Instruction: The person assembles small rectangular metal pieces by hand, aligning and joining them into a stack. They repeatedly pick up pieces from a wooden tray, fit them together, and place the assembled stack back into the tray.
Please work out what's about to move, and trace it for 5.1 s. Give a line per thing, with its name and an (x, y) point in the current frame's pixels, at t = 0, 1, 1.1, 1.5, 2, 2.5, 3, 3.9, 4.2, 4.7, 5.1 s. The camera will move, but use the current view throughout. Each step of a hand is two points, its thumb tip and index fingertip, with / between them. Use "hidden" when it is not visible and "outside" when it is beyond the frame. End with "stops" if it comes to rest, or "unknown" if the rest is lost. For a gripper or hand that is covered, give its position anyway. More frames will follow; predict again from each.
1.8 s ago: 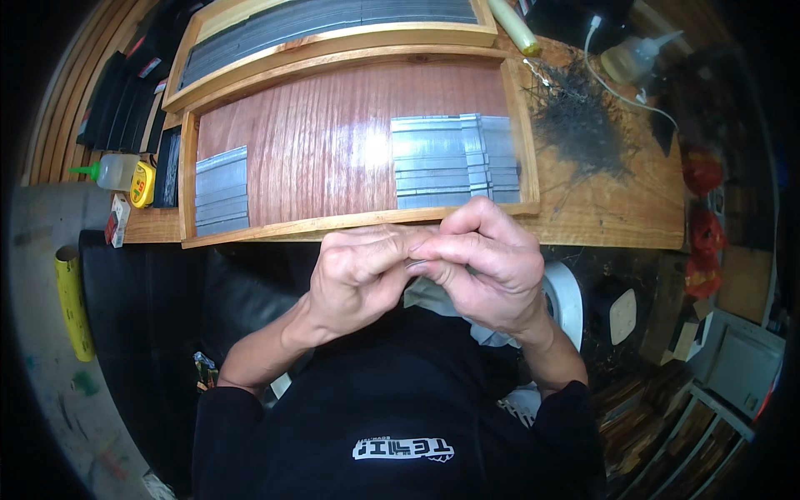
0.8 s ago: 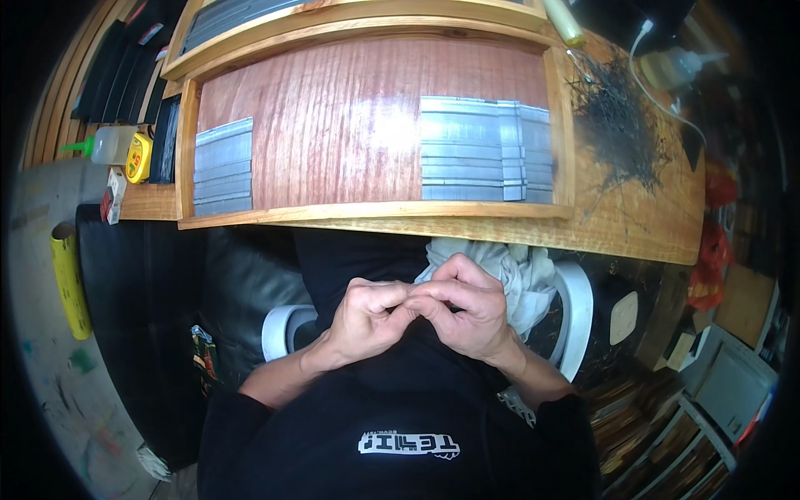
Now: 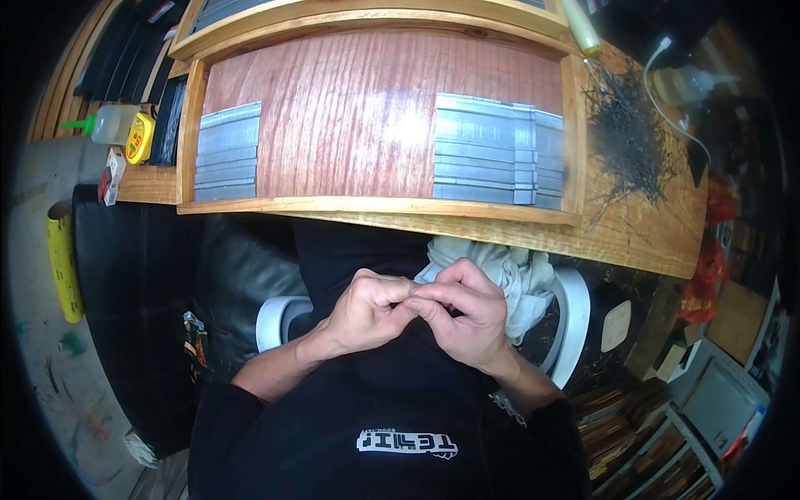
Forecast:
gray metal nail strip: (411, 296) (411, 297) (411, 297) (410, 297) (411, 297) (412, 295) (420, 278) (431, 267) (439, 246) (422, 289) (421, 281)
left hand: (425, 301)/(428, 300) (418, 305)/(415, 306) (418, 307)/(416, 304) (417, 303)/(427, 293) (423, 306)/(429, 292) (427, 303)/(431, 291) (418, 283)/(428, 263) (447, 253)/(471, 236) (446, 239)/(466, 225) (438, 282)/(446, 280) (433, 278)/(442, 271)
right hand: (409, 302)/(413, 289) (413, 306)/(415, 289) (412, 305)/(414, 289) (414, 305)/(418, 291) (416, 304)/(420, 293) (420, 298)/(423, 288) (628, 248)/(636, 239) (440, 276)/(442, 261) (441, 254)/(438, 232) (430, 256)/(419, 254) (421, 261)/(413, 254)

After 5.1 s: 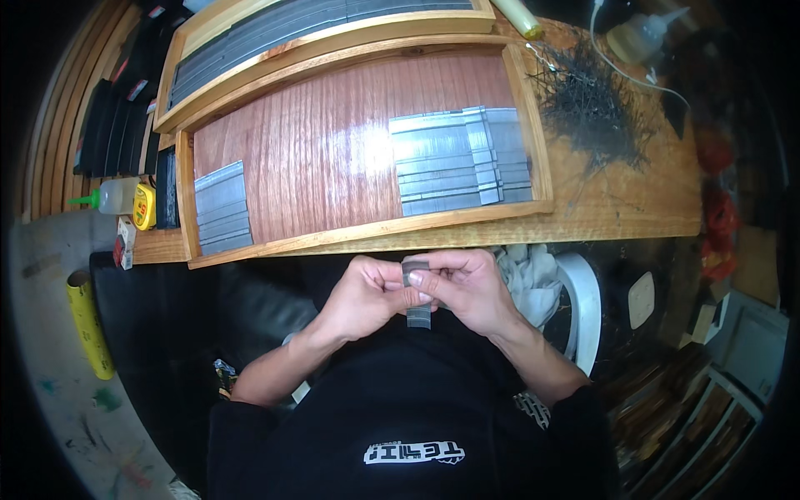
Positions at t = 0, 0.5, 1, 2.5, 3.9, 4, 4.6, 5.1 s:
gray metal nail strip: (418, 295) (421, 305) (411, 292) (411, 302) (409, 319) stops
left hand: (428, 291)/(437, 282) (424, 307)/(436, 292) (418, 284)/(427, 279) (419, 305)/(428, 296) (422, 327)/(429, 311) stops
right hand: (414, 277)/(406, 271) (410, 286)/(408, 280) (411, 263)/(405, 269) (429, 309)/(433, 294) (411, 326)/(409, 313) stops

